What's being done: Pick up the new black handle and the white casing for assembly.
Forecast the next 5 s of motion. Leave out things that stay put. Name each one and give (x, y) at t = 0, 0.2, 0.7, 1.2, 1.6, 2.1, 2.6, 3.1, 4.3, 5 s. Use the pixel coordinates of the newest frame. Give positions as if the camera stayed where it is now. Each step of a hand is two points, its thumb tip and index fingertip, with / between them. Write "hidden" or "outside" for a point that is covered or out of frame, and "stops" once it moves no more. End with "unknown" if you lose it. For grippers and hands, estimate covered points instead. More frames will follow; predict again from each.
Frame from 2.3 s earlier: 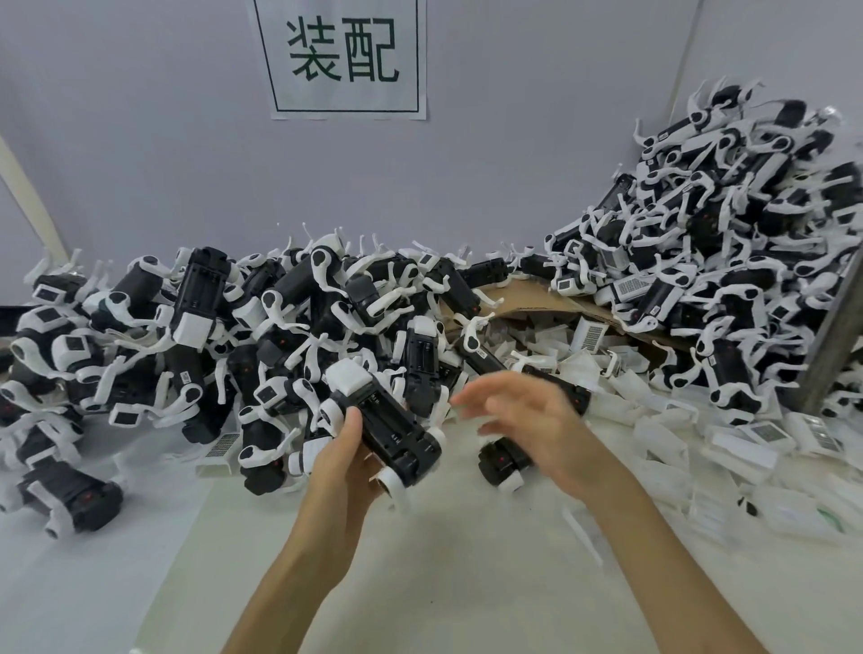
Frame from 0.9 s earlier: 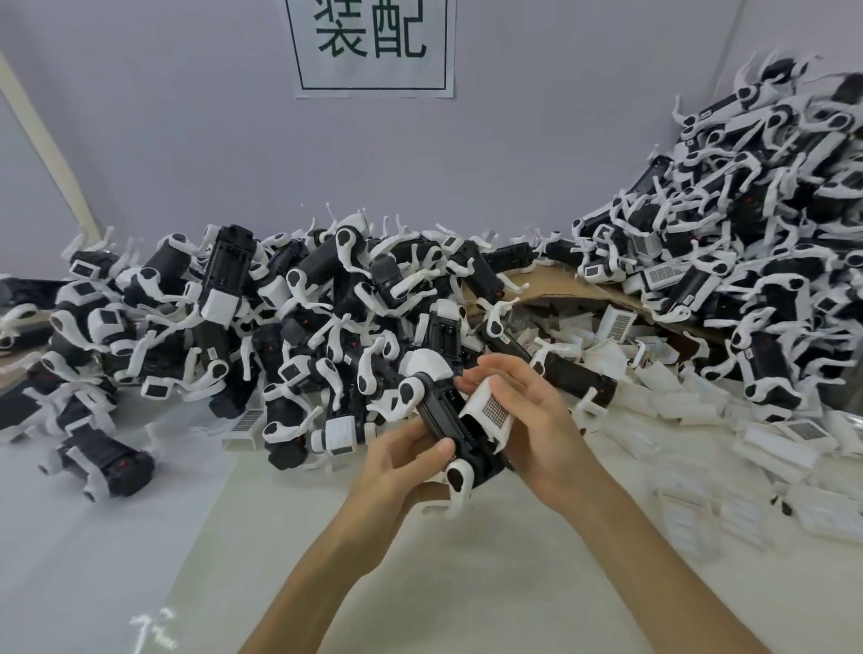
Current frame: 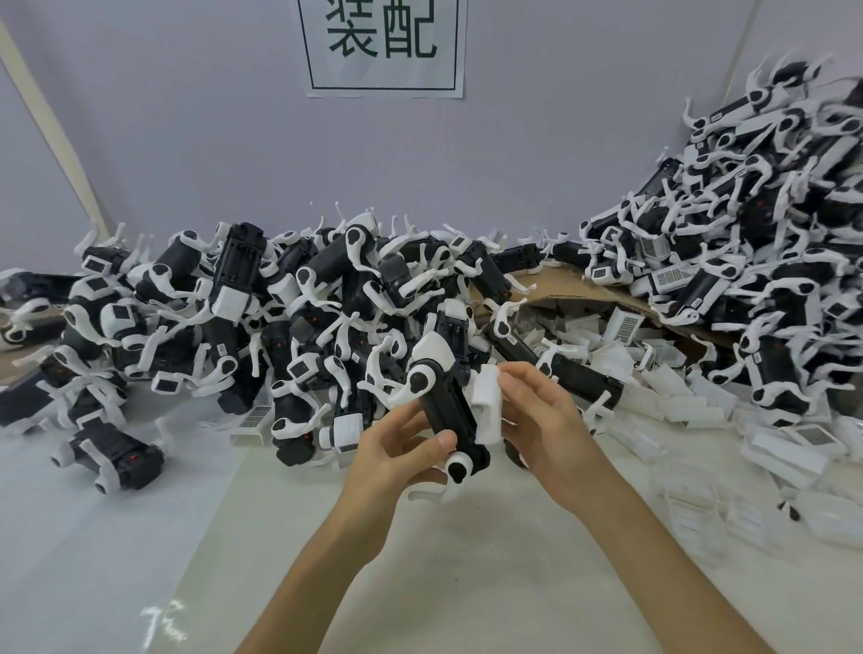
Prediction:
black handle body with white legs: (446, 407) (450, 409) (440, 403) (443, 412) (432, 423) (425, 429) (418, 424) (444, 437) (433, 433) (431, 432)
white vented casing: (487, 403) (477, 403) (468, 400) (453, 412) (439, 429) (431, 436) (426, 430) (450, 445) (437, 440) (435, 439)
left hand: (458, 432)/(459, 394) (458, 438)/(459, 399) (447, 435)/(450, 404) (459, 434)/(464, 406) (448, 416)/(468, 403) (447, 416)/(465, 404) (421, 399)/(448, 402) (479, 476)/(478, 442) (426, 407)/(456, 410) (424, 406)/(453, 414)
right hand: (491, 376)/(479, 377) (489, 385)/(473, 376) (479, 399)/(471, 392) (462, 410)/(460, 407) (438, 431)/(440, 397) (431, 436)/(430, 410) (430, 441)/(426, 402) (454, 406)/(435, 431) (435, 427)/(422, 420) (432, 441)/(420, 415)

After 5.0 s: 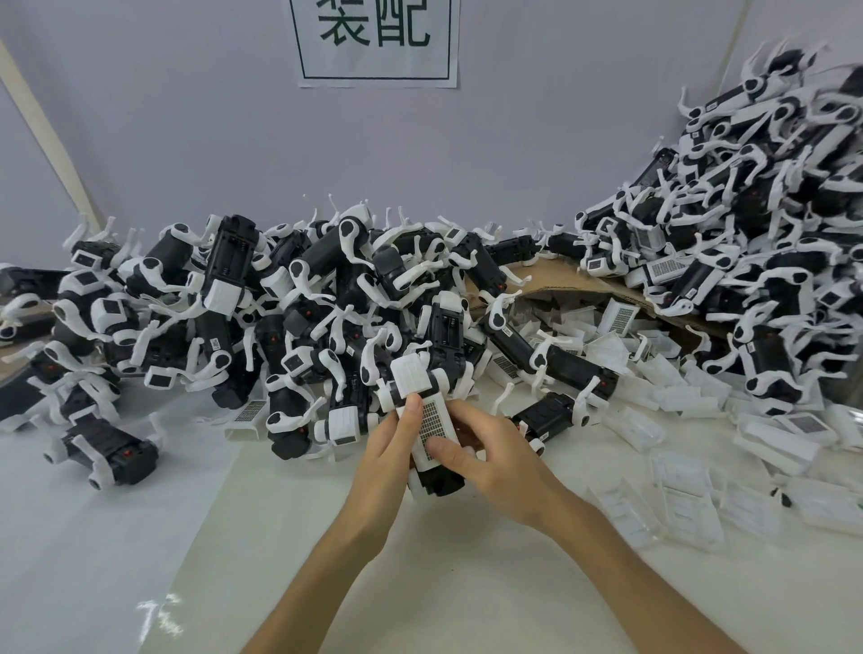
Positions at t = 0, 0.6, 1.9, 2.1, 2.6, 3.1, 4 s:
black handle body with white legs: (426, 423) (426, 425) (425, 425) (425, 424) (423, 424) (440, 402) (443, 399)
white vented casing: (430, 430) (430, 431) (429, 431) (429, 431) (428, 430) (446, 407) hidden
left hand: (418, 397)/(448, 405) (417, 397)/(446, 401) (417, 396)/(447, 402) (417, 397)/(447, 401) (415, 394)/(452, 411) (472, 438)/(463, 399) (431, 453)/(425, 384)
right hand: (427, 433)/(415, 407) (427, 434)/(415, 408) (423, 431)/(411, 409) (424, 429)/(410, 406) (423, 429)/(409, 408) (463, 396)/(461, 440) (448, 428)/(454, 367)

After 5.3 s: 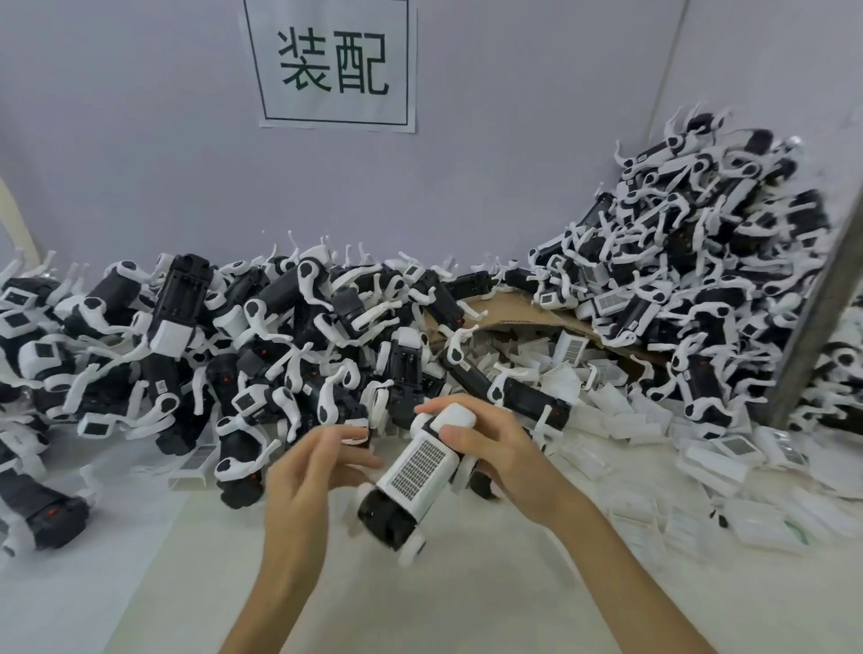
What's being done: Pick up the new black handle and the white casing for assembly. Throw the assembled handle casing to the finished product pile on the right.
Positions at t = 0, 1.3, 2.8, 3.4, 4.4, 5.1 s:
black handle body with white legs: hidden (476, 447) (372, 453) (410, 463) (423, 472) (429, 478)
white vented casing: hidden hidden hidden (487, 432) (444, 459) (441, 462)
left hand: (341, 426)/(368, 437) (325, 463)/(322, 444) (359, 438)/(405, 452) (412, 469)/(414, 447) (414, 478)/(424, 461) (420, 488)/(428, 466)
right hand: (439, 427)/(419, 413) (452, 456)/(439, 427) (552, 459)/(547, 428) (481, 402)/(449, 405) (441, 425)/(424, 452) (443, 424)/(426, 463)

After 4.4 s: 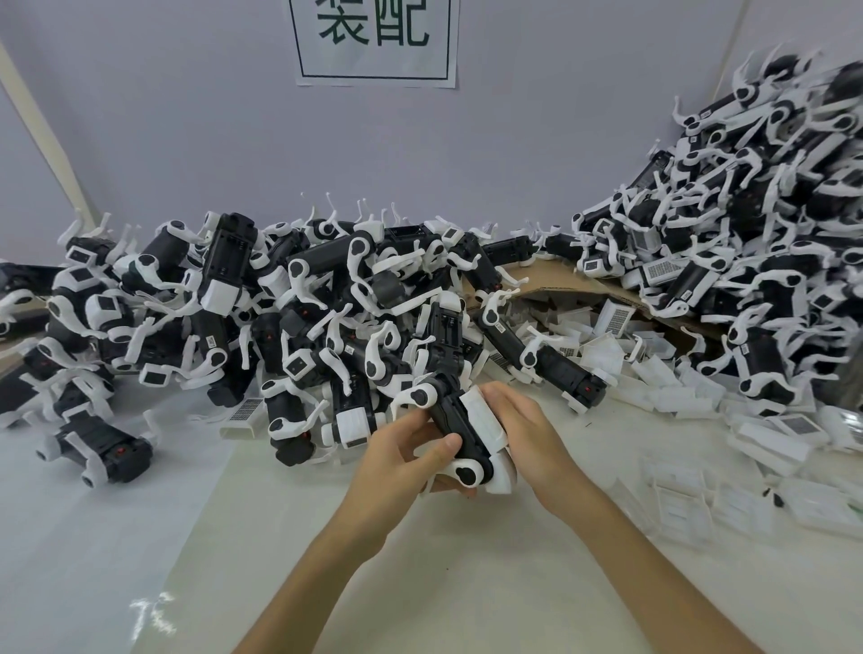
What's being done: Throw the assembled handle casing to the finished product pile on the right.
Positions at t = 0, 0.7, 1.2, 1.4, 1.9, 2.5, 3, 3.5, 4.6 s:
black handle body with white legs: (462, 432) (467, 438) (463, 438) (454, 439) (436, 442) (445, 435) (411, 431) (457, 383) (449, 401)
white vented casing: (484, 419) (481, 421) (472, 428) (459, 429) (438, 439) (445, 430) (415, 412) (465, 372) (456, 394)
left hand: (454, 436)/(464, 420) (460, 445)/(468, 426) (462, 433)/(469, 416) (464, 430)/(461, 409) (430, 431)/(444, 423) (451, 425)/(452, 409) (415, 395)/(450, 402) (409, 402)/(436, 415) (417, 395)/(433, 378)
right hand: (482, 386)/(464, 411) (484, 386)/(466, 422) (480, 390)/(465, 421) (466, 396)/(450, 414) (437, 420)/(423, 409) (448, 412)/(429, 410) (462, 422)/(463, 358) (463, 407)/(469, 376) (447, 429)/(463, 390)

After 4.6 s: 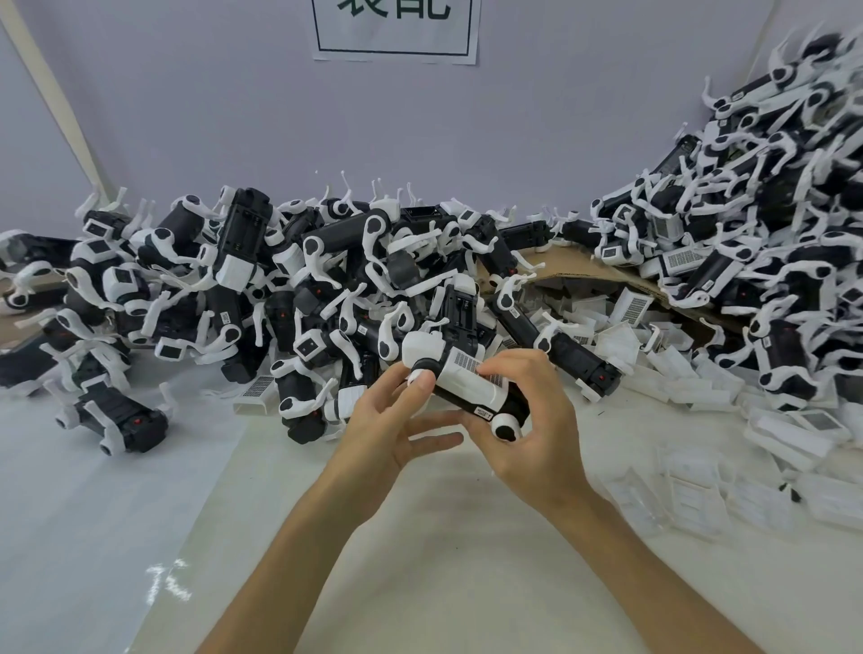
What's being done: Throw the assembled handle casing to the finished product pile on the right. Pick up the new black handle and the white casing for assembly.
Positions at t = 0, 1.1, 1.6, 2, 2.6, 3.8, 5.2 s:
black handle body with white legs: (464, 383) (449, 394) (444, 388) (464, 374) outside hidden hidden
white vented casing: (471, 376) (455, 406) (449, 398) (463, 369) hidden hidden hidden
black handle body with white legs: (581, 361) (581, 361) (581, 361) (581, 361) (581, 361) (566, 377) (421, 393)
left hand: (433, 375)/(447, 359) (451, 393)/(455, 376) (441, 385)/(446, 382) (392, 359)/(425, 398) (393, 367)/(433, 404) (458, 405)/(473, 426) (413, 370)/(450, 383)
right hand: (461, 410)/(478, 372) (453, 407)/(452, 371) (458, 396)/(452, 364) (488, 373)/(469, 357) outside (650, 343)/(662, 338) (621, 396)/(614, 387)

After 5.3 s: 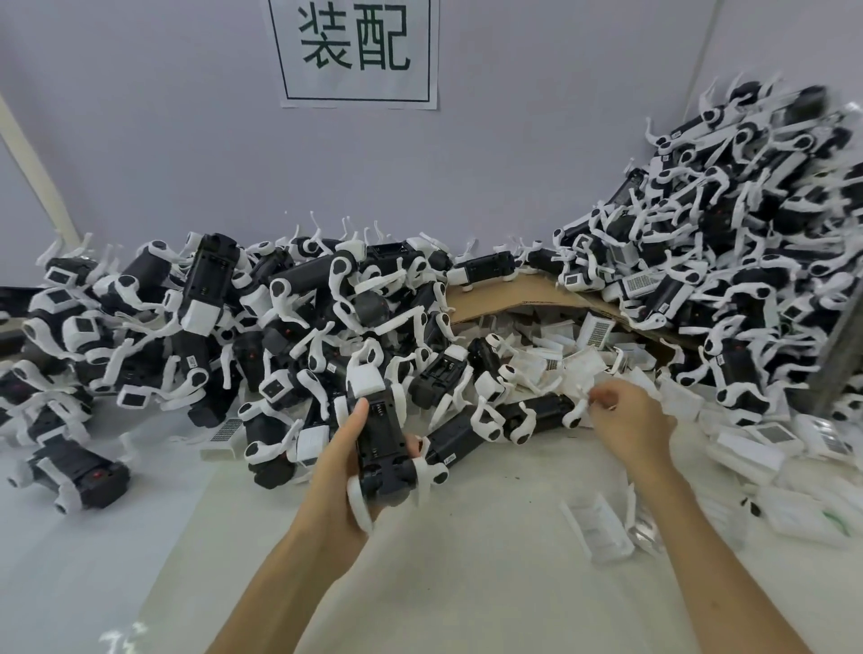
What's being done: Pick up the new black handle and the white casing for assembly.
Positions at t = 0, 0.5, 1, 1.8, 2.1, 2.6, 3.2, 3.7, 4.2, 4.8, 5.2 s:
black handle body with white legs: (380, 436) (383, 432) (385, 436) (410, 424) (424, 430) (424, 435) (428, 433) (428, 431) (428, 425) (417, 437) (413, 436)
white vented casing: hidden hidden (602, 352) (468, 396) (458, 418) (441, 432) (438, 434) (437, 436) (432, 425) (420, 444) (416, 441)
left hand: (371, 402)/(411, 416) (361, 396)/(416, 412) (361, 397)/(416, 410) (410, 424)/(416, 393) (429, 440)/(427, 397) (434, 445)/(424, 404) (440, 450)/(426, 413) (441, 452)/(431, 419) (417, 427)/(433, 415) (410, 424)/(432, 424) (406, 423)/(431, 422)
right hand: (594, 404)/(583, 398) (597, 427)/(583, 409) (600, 362)/(595, 348) (484, 398)/(463, 386) (470, 415)/(432, 396) (453, 417)/(441, 413) (443, 428)/(434, 425) (444, 424)/(422, 429) (438, 432)/(413, 423) (430, 450)/(403, 432) (426, 449)/(405, 429)

